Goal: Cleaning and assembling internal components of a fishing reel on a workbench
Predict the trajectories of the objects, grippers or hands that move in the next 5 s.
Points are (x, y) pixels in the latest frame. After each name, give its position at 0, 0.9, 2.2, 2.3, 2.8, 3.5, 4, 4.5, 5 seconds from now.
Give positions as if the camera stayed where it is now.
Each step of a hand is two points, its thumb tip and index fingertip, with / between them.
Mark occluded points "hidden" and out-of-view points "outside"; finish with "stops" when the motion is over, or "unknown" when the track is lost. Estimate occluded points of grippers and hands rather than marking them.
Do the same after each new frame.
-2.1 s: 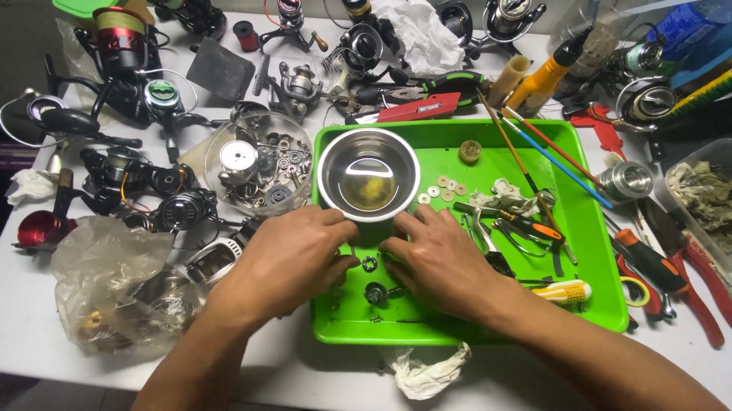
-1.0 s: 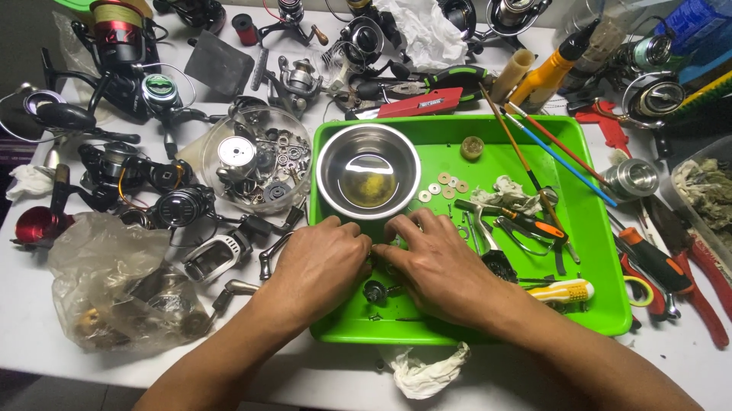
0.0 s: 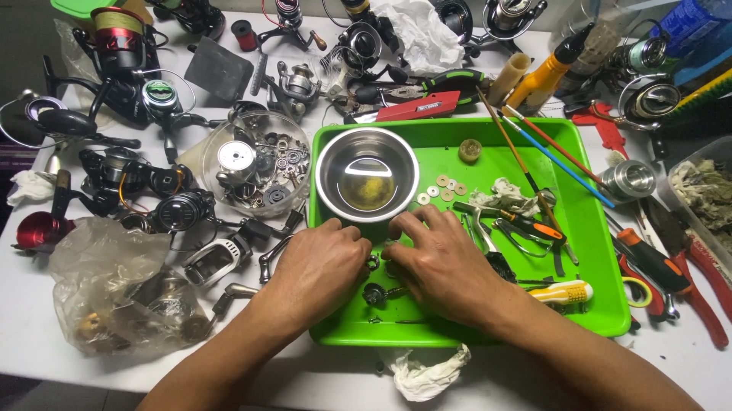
crumpled white tissue: (427, 373) (427, 373) (427, 373) (427, 373) (427, 373) (427, 373) (427, 373) (427, 373) (409, 372)
thin silver metal ring: hidden (394, 273) (394, 273) (394, 273) (394, 273) (400, 265) (404, 260) stops
left hand: (369, 258)/(352, 258) (368, 243)/(368, 243) (389, 251)/(382, 243) (390, 251)/(383, 243) (392, 249)/(385, 244) (382, 232)/(371, 231) (400, 254)/(395, 251) (401, 253)/(401, 261) (399, 251)/(396, 266)
right hand: (392, 262)/(393, 260) (416, 257)/(422, 252) (411, 258)/(413, 264) (413, 260)/(415, 265) (411, 250)/(419, 264) (392, 272)/(400, 264) (418, 263)/(417, 261) (421, 262)/(415, 260) (438, 379)/(421, 359)

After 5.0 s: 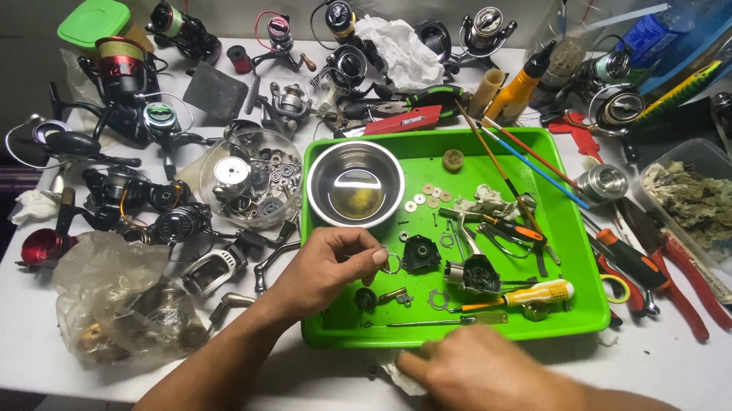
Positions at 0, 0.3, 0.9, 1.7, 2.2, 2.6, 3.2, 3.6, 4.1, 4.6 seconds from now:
crumpled white tissue: (403, 376) (393, 370) (405, 269) (439, 220) (430, 249) (429, 264) (437, 255) (431, 263) (446, 237) (435, 259)
thin silver metal ring: (390, 263) (387, 262) (388, 252) (390, 236) (376, 242) (387, 253) (389, 252) (390, 252) (391, 251) (395, 256)
left hand: (386, 255)/(384, 270) (381, 254)/(373, 273) (393, 277)/(393, 278) (381, 252)/(388, 265) (366, 239)/(373, 253) (380, 249)/(387, 260) (388, 262)/(390, 261) (389, 266)/(391, 263) (380, 249)/(384, 260) (392, 265)/(393, 235)
right hand: (431, 382)/(414, 363) (419, 372)/(423, 381) (404, 287)/(416, 297) (437, 240)/(429, 218) (423, 269)/(413, 248) (401, 275)/(400, 261) (410, 265)/(416, 260) (400, 269)/(400, 253) (421, 247)/(419, 242) (403, 265)/(407, 263)

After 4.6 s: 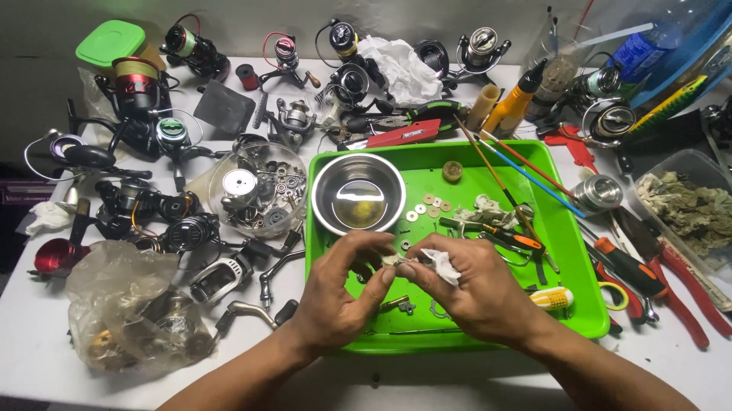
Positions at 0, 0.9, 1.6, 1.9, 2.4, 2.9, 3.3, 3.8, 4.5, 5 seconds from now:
crumpled white tissue: (432, 264) (426, 274) (442, 271) (434, 279) (470, 259) (434, 300) (459, 275) (441, 266) (449, 240) (436, 268)
left hand: (391, 270)/(392, 242) (397, 274)/(395, 273) (392, 276)/(394, 272) (389, 277)/(392, 277) (389, 268)/(388, 275) (391, 277)/(385, 285) (380, 264)/(381, 272) (389, 272)/(392, 281) (390, 273)/(389, 286) (397, 282)/(396, 286)
right hand: (402, 270)/(406, 269) (398, 289)/(407, 283) (403, 281)/(401, 277) (394, 290)/(403, 284) (434, 263)/(431, 253) (400, 289)/(389, 257) (417, 266)/(414, 258) (399, 274)/(412, 268) (418, 250)/(423, 232) (400, 275)/(412, 267)

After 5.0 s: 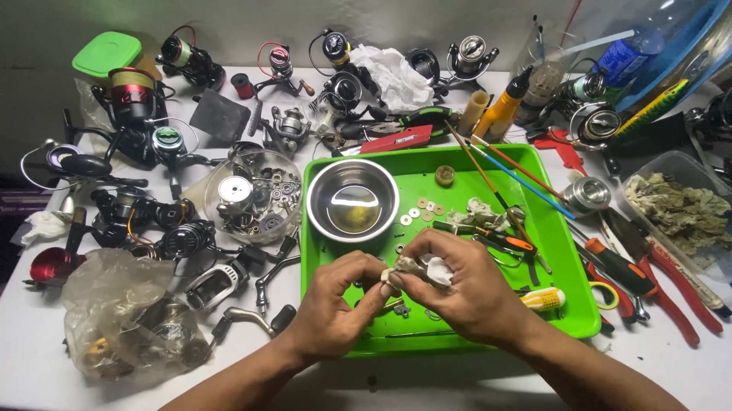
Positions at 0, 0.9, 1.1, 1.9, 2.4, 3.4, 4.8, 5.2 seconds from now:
crumpled white tissue: (429, 271) (429, 272) (440, 263) (446, 262) (432, 275) (442, 288) (430, 274) (437, 267)
thin silver metal ring: (387, 279) (388, 287) (388, 289) (397, 294) (397, 292) (396, 292) (396, 293) (395, 282)
left hand: (391, 284)/(390, 289) (383, 288)/(390, 289) (382, 289)/(389, 287) (394, 296)/(389, 296) (395, 291)/(391, 289) (399, 298)/(394, 285) (393, 291)/(389, 287) (395, 284)/(390, 278)
right hand: (394, 278)/(406, 270) (401, 294)/(410, 283) (410, 283)/(419, 276) (418, 282)/(425, 272) (404, 292)/(411, 291) (407, 300)/(403, 290) (406, 300)/(407, 294) (411, 284)/(417, 282)

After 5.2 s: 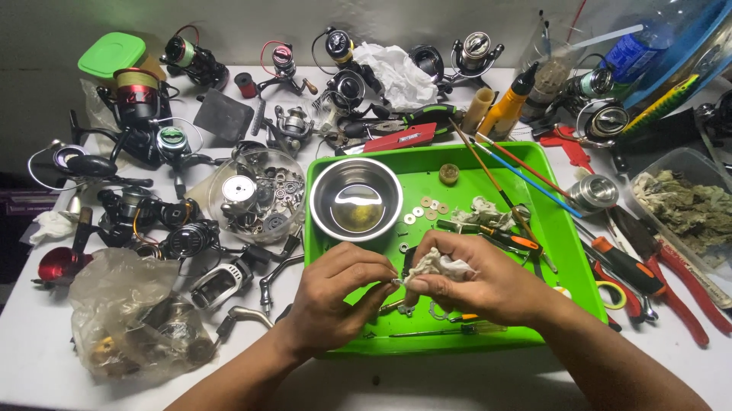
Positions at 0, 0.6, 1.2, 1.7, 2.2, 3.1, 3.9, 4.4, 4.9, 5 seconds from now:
crumpled white tissue: (439, 267) (427, 279) (430, 274) (439, 271) (430, 275) (427, 276) (429, 288) (448, 270) (436, 281) (440, 278)
left hand: (397, 284)/(392, 278) (391, 286)/(395, 285) (392, 287)/(390, 285) (394, 278)/(391, 273) (389, 282)/(395, 283) (381, 286)/(392, 290) (394, 288)/(391, 292) (395, 288)/(389, 284) (400, 293)/(398, 292) (401, 293)/(395, 289)
right hand: (413, 284)/(419, 282) (400, 294)/(411, 313) (404, 296)/(406, 288) (413, 290)/(421, 284) (402, 297)/(419, 293) (401, 293)/(405, 280) (397, 305)/(406, 304) (417, 288)/(425, 286) (405, 300)/(411, 301) (408, 296)/(410, 298)

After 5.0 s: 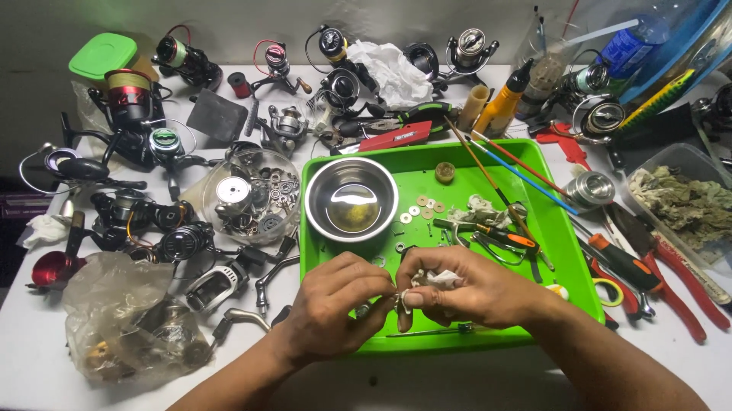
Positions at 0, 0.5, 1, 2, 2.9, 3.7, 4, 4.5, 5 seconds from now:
thin silver metal ring: (398, 296) (397, 294) (396, 293) (392, 292) hidden hidden (392, 293) (359, 270) (361, 281)
left hand: (396, 294)/(390, 291) (395, 290)/(389, 291) (390, 292)/(391, 284) (389, 295)/(389, 289) (396, 300)/(395, 297) (401, 293)/(390, 296) (387, 292)/(387, 288) (363, 269)/(371, 265) (367, 282)/(376, 278)
right hand: (404, 297)/(406, 299) (397, 297)/(405, 298) (408, 298)/(404, 300) (402, 296)/(400, 300) (393, 304)/(406, 303) (399, 296)/(407, 301) (410, 295)/(404, 299) (394, 383)/(381, 369) (392, 365)/(405, 375)

